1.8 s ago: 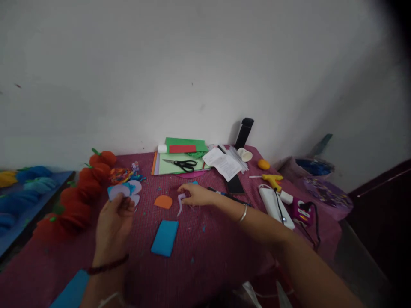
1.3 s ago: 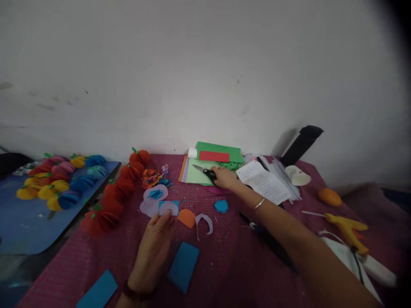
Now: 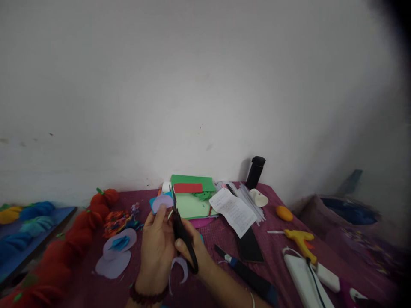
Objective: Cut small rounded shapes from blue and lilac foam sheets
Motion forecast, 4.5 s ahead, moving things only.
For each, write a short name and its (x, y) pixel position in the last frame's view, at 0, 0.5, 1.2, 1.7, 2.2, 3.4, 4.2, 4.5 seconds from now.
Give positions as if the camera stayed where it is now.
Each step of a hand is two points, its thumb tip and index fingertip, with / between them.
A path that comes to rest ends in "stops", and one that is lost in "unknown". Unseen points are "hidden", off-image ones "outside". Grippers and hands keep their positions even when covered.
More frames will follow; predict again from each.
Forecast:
lilac round cutout with blue foam backing: (162, 203) (163, 203) (164, 204) (165, 205) (165, 205) (180, 257) stops
black-handled scissors: (181, 230) (181, 230) (181, 231) (181, 233) (180, 231) (202, 289) stops
left hand: (167, 205)/(164, 208) (168, 206)/(167, 207) (169, 208)/(167, 210) (170, 208)/(168, 207) (170, 208)/(168, 207) (185, 258)/(180, 256) stops
right hand: (177, 245)/(172, 219) (177, 247)/(173, 219) (175, 246)/(174, 221) (174, 247)/(173, 222) (174, 247)/(174, 224) outside/(191, 286) stops

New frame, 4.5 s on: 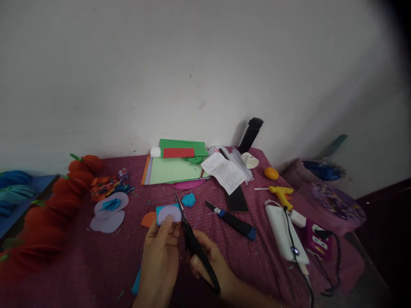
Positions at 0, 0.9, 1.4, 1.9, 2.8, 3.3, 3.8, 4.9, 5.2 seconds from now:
lilac round cutout with blue foam backing: (169, 215) (165, 217) (169, 220) (170, 220) (168, 221) (169, 223) (165, 235) (171, 251) (170, 255)
black-handled scissors: (191, 240) (192, 243) (193, 245) (195, 245) (197, 246) (199, 247) (205, 249) (202, 269) (203, 269)
left hand: (175, 216)/(169, 215) (171, 216)/(163, 216) (175, 220)/(169, 217) (176, 219)/(167, 214) (172, 220)/(167, 221) (175, 222)/(171, 221) (170, 232)/(166, 228) (175, 252)/(174, 247) (174, 254)/(173, 251)
right hand: (193, 261)/(182, 237) (197, 267)/(184, 243) (195, 269)/(184, 242) (195, 266)/(186, 244) (195, 269)/(189, 246) (201, 268)/(191, 246) (214, 275)/(198, 260) (205, 293)/(193, 273) (206, 297)/(194, 273)

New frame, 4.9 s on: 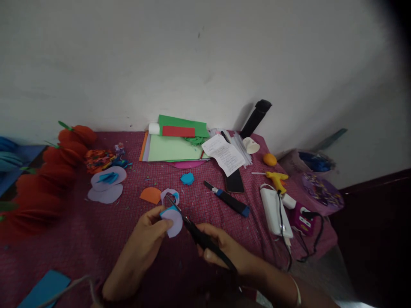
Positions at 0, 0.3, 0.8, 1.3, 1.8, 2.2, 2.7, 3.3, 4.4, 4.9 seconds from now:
lilac round cutout with blue foam backing: (171, 222) (170, 224) (169, 223) (167, 226) (166, 230) (165, 236) (167, 240) (169, 241) (166, 223) (174, 231)
black-handled scissors: (200, 237) (201, 237) (201, 236) (202, 236) (207, 235) (210, 235) (212, 235) (214, 235) (214, 223) (227, 221)
left hand: (175, 222)/(174, 218) (174, 224)/(173, 221) (173, 224)/(173, 221) (169, 229)/(171, 224) (168, 233)/(169, 228) (167, 239)/(168, 236) (169, 241)/(172, 238) (169, 242)/(169, 240) (158, 227)/(165, 227) (177, 232)/(175, 231)
right hand: (204, 256)/(192, 240) (204, 259)/(193, 240) (205, 257)/(194, 243) (208, 258)/(196, 242) (212, 259)/(199, 240) (215, 257)/(201, 239) (217, 258)/(202, 238) (218, 254)/(205, 238) (228, 233)/(215, 218) (212, 231)/(208, 225)

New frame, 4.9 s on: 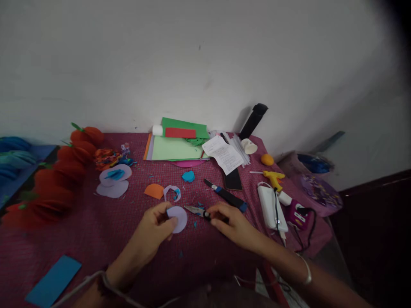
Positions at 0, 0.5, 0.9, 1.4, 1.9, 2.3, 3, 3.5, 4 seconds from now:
lilac round cutout with blue foam backing: (177, 219) (183, 221) (181, 216) (179, 208) (177, 210) (178, 202) (187, 173) stops
left hand: (179, 220)/(177, 219) (179, 207)/(176, 225) (180, 212)/(173, 219) (173, 205)/(170, 216) (175, 209)/(172, 212) (172, 206)/(170, 205) (145, 192)/(142, 192) (148, 198)/(147, 199) (152, 227)/(164, 210)
right hand: (211, 221)/(207, 217) (182, 218)/(188, 218) (180, 214)/(185, 212) (179, 206)/(184, 207) (176, 208)/(182, 209) (183, 202)/(186, 203) (190, 171)/(192, 175) (191, 173)/(191, 172) (178, 224)/(171, 222)

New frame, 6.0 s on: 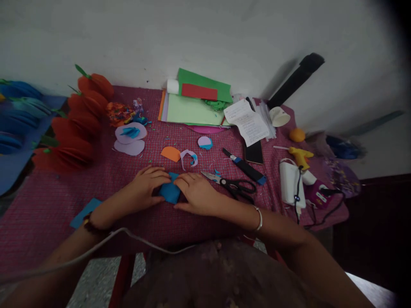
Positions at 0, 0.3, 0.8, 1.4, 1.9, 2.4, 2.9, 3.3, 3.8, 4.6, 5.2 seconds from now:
blue rectangular foam sheet: (170, 190) (170, 190) (172, 187) (170, 184) (172, 182) (180, 176) (196, 177) (204, 174) (202, 175) (210, 172) (199, 159)
left hand: (163, 196)/(172, 185) (162, 195)/(173, 184) (166, 189)/(170, 189) (166, 191)/(171, 186) (167, 187)/(171, 186) (164, 183)/(176, 180) (189, 174)/(182, 176) (196, 173)/(194, 177) (196, 174)/(196, 177) (185, 179)/(193, 161) (191, 169)/(188, 175)
right hand: (174, 207)/(174, 186) (174, 206)/(174, 186) (175, 203)/(175, 184) (177, 190)/(177, 188) (178, 186)/(177, 188) (198, 168)/(190, 179) (197, 173)/(203, 179) (214, 172)/(203, 173) (205, 173)/(196, 174) (210, 164)/(201, 169) (212, 167)/(210, 163)

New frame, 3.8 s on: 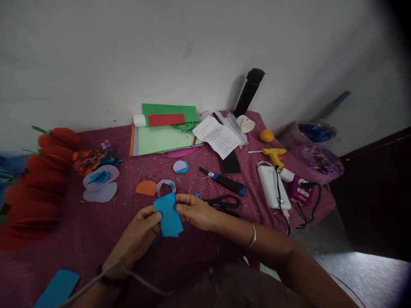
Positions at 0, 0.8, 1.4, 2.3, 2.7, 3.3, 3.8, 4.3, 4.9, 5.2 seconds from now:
blue rectangular foam sheet: (168, 215) (179, 207) (165, 197) (171, 201) (173, 203) (174, 205) (172, 200) (172, 204) (174, 205) (175, 208)
left hand: (165, 213)/(168, 214) (159, 218)/(162, 197) (164, 205)/(163, 212) (163, 208)/(163, 215) (163, 211)/(164, 218) (167, 210)/(168, 215) (167, 212)/(167, 215) (165, 210)/(166, 216) (167, 211)/(165, 221) (171, 211)/(174, 212)
right hand: (173, 209)/(170, 209) (179, 197)/(175, 202) (179, 201)/(181, 195) (178, 202)/(186, 206) (185, 190)/(181, 194) (182, 197)/(180, 197) (186, 195)/(181, 189) (179, 201)/(185, 206) stops

